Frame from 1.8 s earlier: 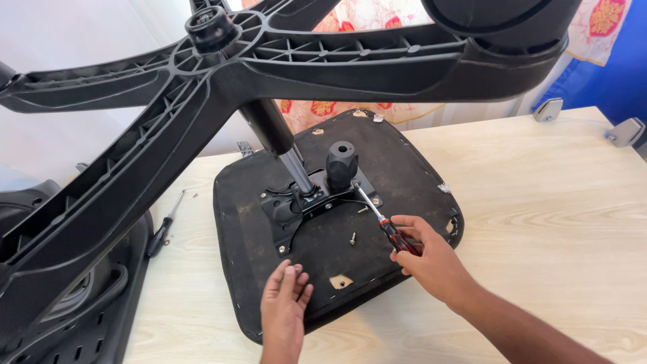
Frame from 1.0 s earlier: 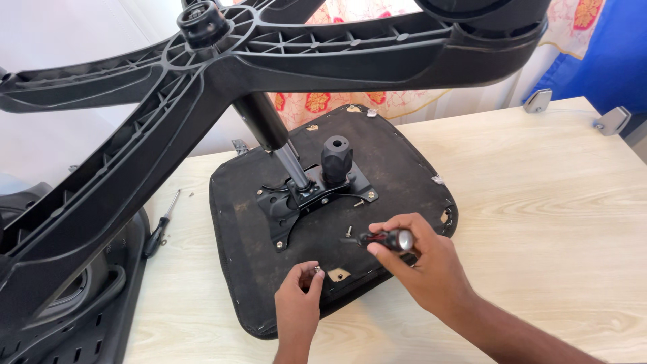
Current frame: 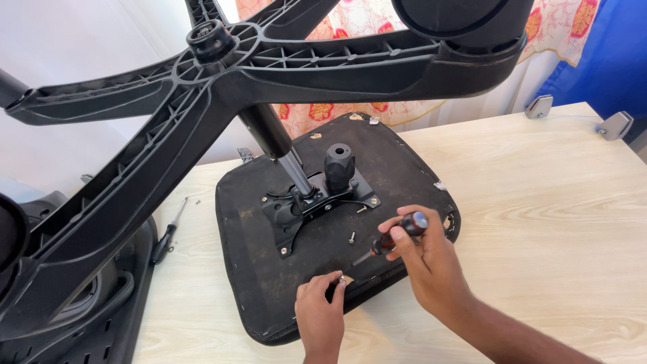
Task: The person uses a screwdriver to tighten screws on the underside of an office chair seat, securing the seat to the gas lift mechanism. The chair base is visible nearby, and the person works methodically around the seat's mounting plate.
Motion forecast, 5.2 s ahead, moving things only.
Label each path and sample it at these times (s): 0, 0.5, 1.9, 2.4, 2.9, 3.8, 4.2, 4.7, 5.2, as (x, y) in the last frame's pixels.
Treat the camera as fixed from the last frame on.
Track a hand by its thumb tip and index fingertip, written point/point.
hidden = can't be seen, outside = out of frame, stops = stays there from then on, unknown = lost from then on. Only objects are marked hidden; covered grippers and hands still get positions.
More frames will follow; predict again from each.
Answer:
red and black screwdriver: (387, 242) (367, 257) (322, 255) (320, 263) (330, 268) (330, 264) (332, 264) (331, 269) (330, 255)
left hand: (343, 282)/(340, 275) (344, 287)/(340, 277) (347, 291)/(340, 285) (347, 293)/(336, 290) (347, 294)/(341, 277) (348, 291)/(342, 284) (349, 290)/(344, 287) (351, 289)/(344, 286) (351, 290)/(343, 294)
right hand: (399, 230)/(399, 215) (372, 249)/(371, 235) (308, 256)/(303, 232) (315, 277)/(300, 239) (324, 276)/(304, 241) (324, 273)/(310, 244) (329, 275)/(319, 247) (323, 277)/(311, 250) (325, 262)/(306, 231)

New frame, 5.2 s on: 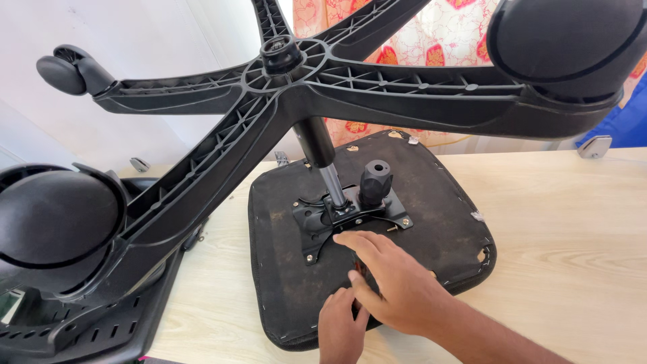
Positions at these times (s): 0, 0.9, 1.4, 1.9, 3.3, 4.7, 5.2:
red and black screwdriver: (360, 268) (355, 277) (353, 287) (357, 282) (360, 284) (354, 272) (362, 279)
left hand: (368, 305)/(360, 307) (369, 307)/(362, 302) (370, 303)/(363, 296) (371, 305)/(367, 297) (368, 303)/(360, 298) (369, 304)/(364, 292) (372, 306)/(364, 303)
right hand: (354, 274)/(338, 240) (344, 282)/(328, 253) (340, 294)/(325, 265) (352, 292)/(340, 261) (346, 292)/(334, 258) (350, 287)/(335, 256) (342, 281)/(334, 253)

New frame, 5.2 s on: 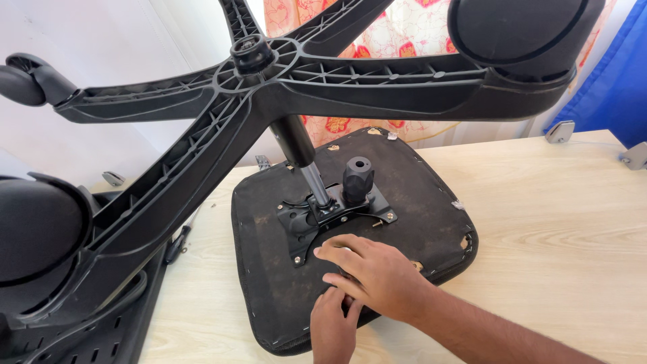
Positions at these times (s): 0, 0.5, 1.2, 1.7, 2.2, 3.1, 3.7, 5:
right hand: (327, 279)/(317, 252) (341, 279)/(320, 247) (332, 279)/(320, 253) (337, 276)/(323, 247) (333, 281)/(322, 254) (336, 278)/(338, 261) (343, 277)/(324, 255) (331, 276)/(324, 255)

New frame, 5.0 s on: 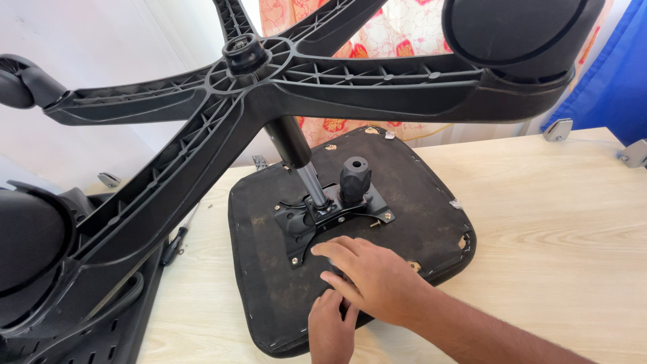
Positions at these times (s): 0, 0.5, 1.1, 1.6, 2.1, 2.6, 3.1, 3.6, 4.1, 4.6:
left hand: (356, 303)/(349, 305) (355, 302)/(349, 292) (354, 303)/(348, 292) (352, 301)/(346, 296) (356, 301)/(349, 289) (357, 302)/(350, 294) (353, 301)/(346, 303) stops
right hand: (329, 277)/(322, 256) (331, 285)/(313, 258) (318, 284)/(308, 263) (322, 285)/(317, 262) (334, 281)/(310, 249) (320, 281)/(311, 260) (331, 275)/(314, 246) (331, 283)/(316, 253) (327, 282)/(315, 253) (331, 275)/(315, 248)

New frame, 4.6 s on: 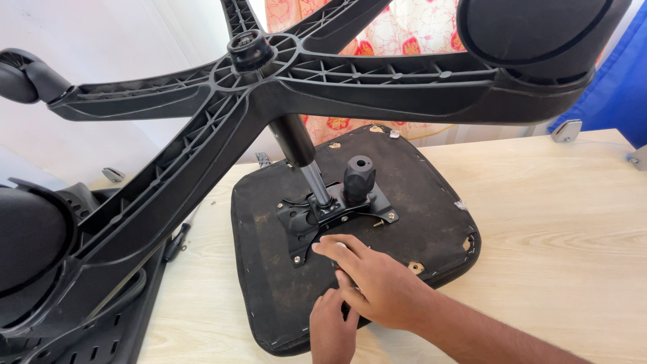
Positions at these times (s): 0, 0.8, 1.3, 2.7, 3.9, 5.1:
right hand: (336, 275)/(320, 248) (334, 282)/(317, 252) (327, 286)/(314, 253) (337, 277)/(322, 245) (345, 278)/(328, 249) (332, 278)/(320, 250)

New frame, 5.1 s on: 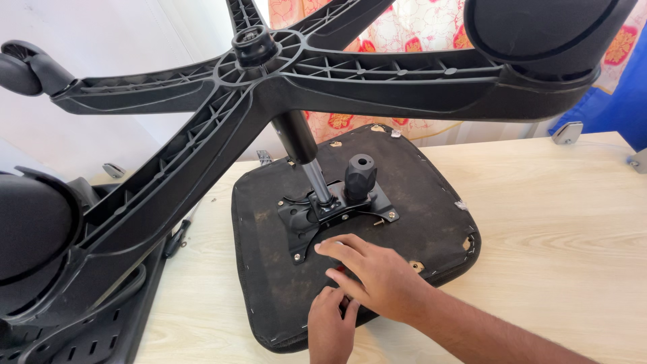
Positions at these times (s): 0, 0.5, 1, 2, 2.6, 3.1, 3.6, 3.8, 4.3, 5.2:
red and black screwdriver: (343, 269) (344, 271) (341, 265) (345, 261) (349, 256) (348, 250) (343, 251) (345, 248) (335, 248) (340, 249)
small silver screw: hidden hidden (347, 296) (352, 286) (357, 284) stops
left hand: (357, 301)/(349, 303) (356, 299)/(349, 301) (356, 300)/(351, 298) (360, 290)/(353, 286) stops
right hand: (332, 276)/(321, 248) (334, 276)/(316, 244) (334, 271)/(318, 240) (342, 266)/(322, 232) (336, 264)/(324, 230) (337, 259)/(326, 225) (340, 258)/(324, 226) (352, 254)/(325, 219) (340, 258)/(311, 226) (334, 259)/(322, 225)

